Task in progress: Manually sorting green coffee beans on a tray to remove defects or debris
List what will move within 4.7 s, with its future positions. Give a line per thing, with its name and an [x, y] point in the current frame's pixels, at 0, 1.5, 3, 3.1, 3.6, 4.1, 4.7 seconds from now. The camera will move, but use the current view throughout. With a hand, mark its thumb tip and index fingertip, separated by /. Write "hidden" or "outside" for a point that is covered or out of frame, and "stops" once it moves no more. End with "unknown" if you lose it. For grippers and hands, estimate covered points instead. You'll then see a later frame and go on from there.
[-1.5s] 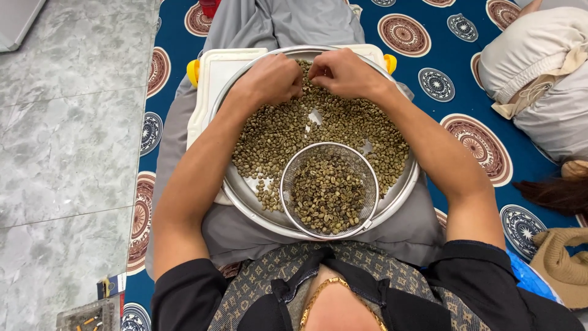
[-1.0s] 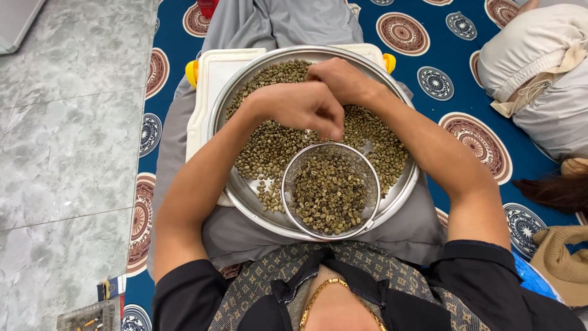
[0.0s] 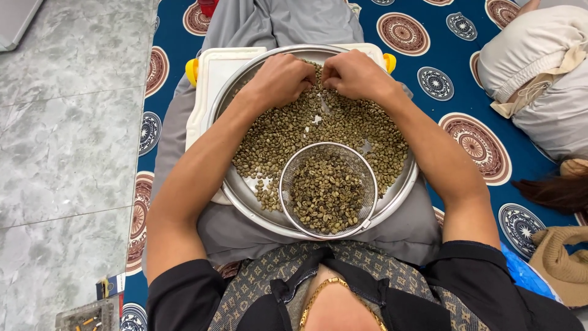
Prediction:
small dark coffee bean: hidden hidden hidden hidden hidden [319, 95] [321, 142]
right hand: [333, 86]/[328, 84] [323, 80]/[328, 85] [338, 75]/[332, 78] [339, 71]/[332, 70] [330, 87]/[332, 88] [327, 96]/[325, 95] [330, 143]/[322, 142]

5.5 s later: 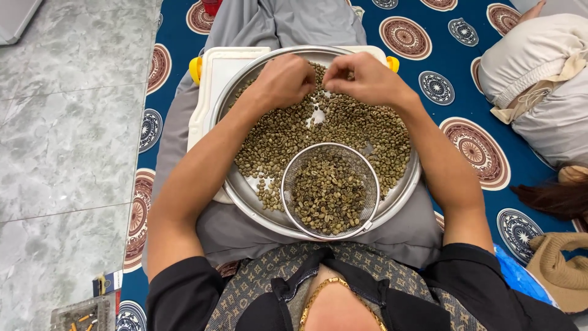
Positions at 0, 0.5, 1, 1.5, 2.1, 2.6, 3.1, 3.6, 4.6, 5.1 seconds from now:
left hand: [305, 86]/[310, 89] [306, 86]/[309, 92] [334, 115]/[331, 106] [323, 86]/[327, 81] [322, 84]/[328, 85] [331, 89]/[331, 92] [321, 87]/[326, 92] [334, 105]/[337, 106] [320, 100]/[317, 97] [331, 137]/[335, 132]
right hand: [329, 90]/[327, 87] [340, 99]/[336, 92] [346, 99]/[344, 102] [354, 104]/[347, 97] [352, 91]/[348, 87] [354, 93]/[351, 90] [362, 116]/[363, 110] [364, 120]/[359, 115] [340, 95]/[347, 94] [345, 99]/[347, 99]

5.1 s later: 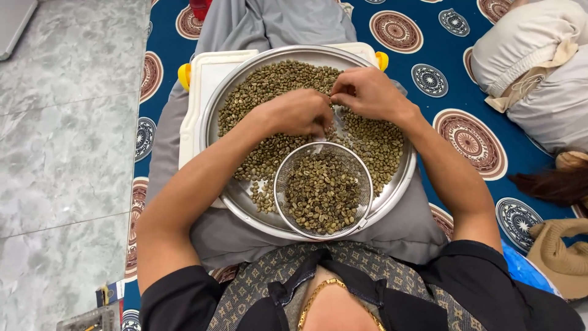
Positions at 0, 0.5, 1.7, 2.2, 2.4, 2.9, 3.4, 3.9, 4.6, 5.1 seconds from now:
small dark coffee bean: hidden hidden hidden hidden hidden hidden hidden hidden [323, 118] [318, 140]
left hand: [322, 136]/[326, 131] [319, 95]/[324, 96] [296, 91]/[309, 94] [304, 88]/[311, 79] [320, 130]/[332, 118] [319, 123]/[323, 117] [322, 121]/[326, 114] [315, 98]/[316, 103] [304, 124]/[305, 118] [303, 84]/[307, 91]
right hand: [334, 97]/[336, 97] [341, 122]/[331, 121] [327, 84]/[323, 82] [341, 86]/[330, 85] [349, 94]/[341, 93] [332, 96]/[338, 97] [339, 82]/[334, 79] [336, 81]/[331, 80] [326, 118]/[329, 117] [328, 143]/[317, 136]

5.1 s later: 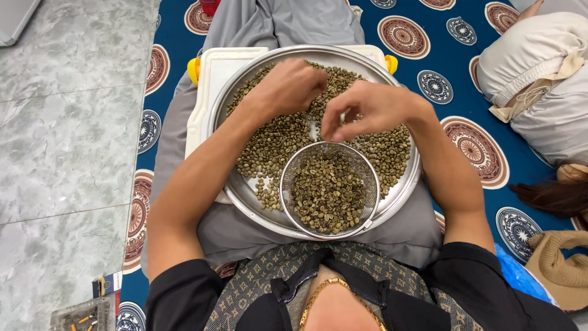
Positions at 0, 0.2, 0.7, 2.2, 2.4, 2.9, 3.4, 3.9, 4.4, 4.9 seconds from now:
left hand: [313, 85]/[317, 92] [328, 76]/[333, 68] [318, 77]/[317, 77] [313, 93]/[315, 96] [316, 103]/[317, 104] [322, 102]/[322, 103] [348, 115]/[349, 118] [325, 108]/[326, 107] [348, 125]/[348, 130] [308, 107]/[314, 107]
right hand: [338, 144]/[327, 137] [323, 114]/[321, 109] [316, 94]/[323, 97] [332, 93]/[333, 97] [335, 89]/[336, 92] [339, 91]/[337, 94] [339, 103]/[345, 101] [344, 95]/[345, 96] [341, 99]/[344, 103] [335, 90]/[334, 86]

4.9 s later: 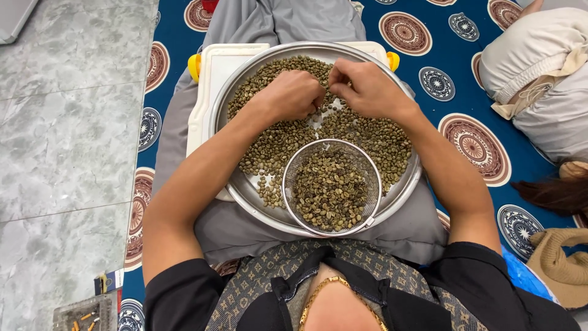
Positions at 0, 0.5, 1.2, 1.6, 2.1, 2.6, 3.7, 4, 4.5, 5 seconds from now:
left hand: [308, 105]/[315, 106] [327, 98]/[328, 92] [308, 126]/[310, 119] [299, 92]/[300, 90] [308, 97]/[306, 99] [299, 89]/[305, 88] [320, 86]/[326, 87] [335, 98]/[336, 99] [316, 87]/[323, 92] [332, 98]/[330, 95]
right hand: [335, 89]/[335, 85] [327, 103]/[331, 101] [330, 102]/[329, 102] [318, 105]/[319, 102] [326, 100]/[328, 98] [316, 105]/[317, 100] [338, 41]/[338, 43] [324, 63]/[340, 40] [358, 81]/[345, 88] [348, 96]/[348, 93]

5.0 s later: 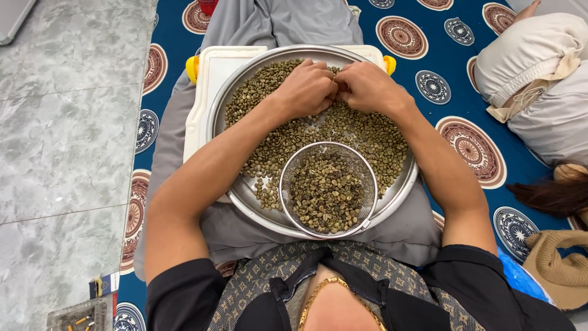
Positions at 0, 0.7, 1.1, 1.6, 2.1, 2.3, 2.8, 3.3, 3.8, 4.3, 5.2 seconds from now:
left hand: [330, 98]/[328, 95] [325, 75]/[323, 84] [339, 90]/[339, 95] [319, 92]/[332, 93] [339, 110]/[344, 110] [335, 103]/[334, 88] [305, 86]/[309, 90] [319, 103]/[325, 107] [319, 91]/[318, 96] [328, 113]/[329, 112] [318, 94]/[321, 97]
right hand: [346, 97]/[346, 94] [339, 95]/[340, 95] [343, 118]/[335, 112] [338, 103]/[342, 97] [342, 95]/[345, 86] [345, 77]/[340, 78] [336, 85]/[337, 85] [345, 85]/[342, 82] [344, 94]/[341, 90] [338, 96]/[345, 96] [351, 107]/[347, 101]

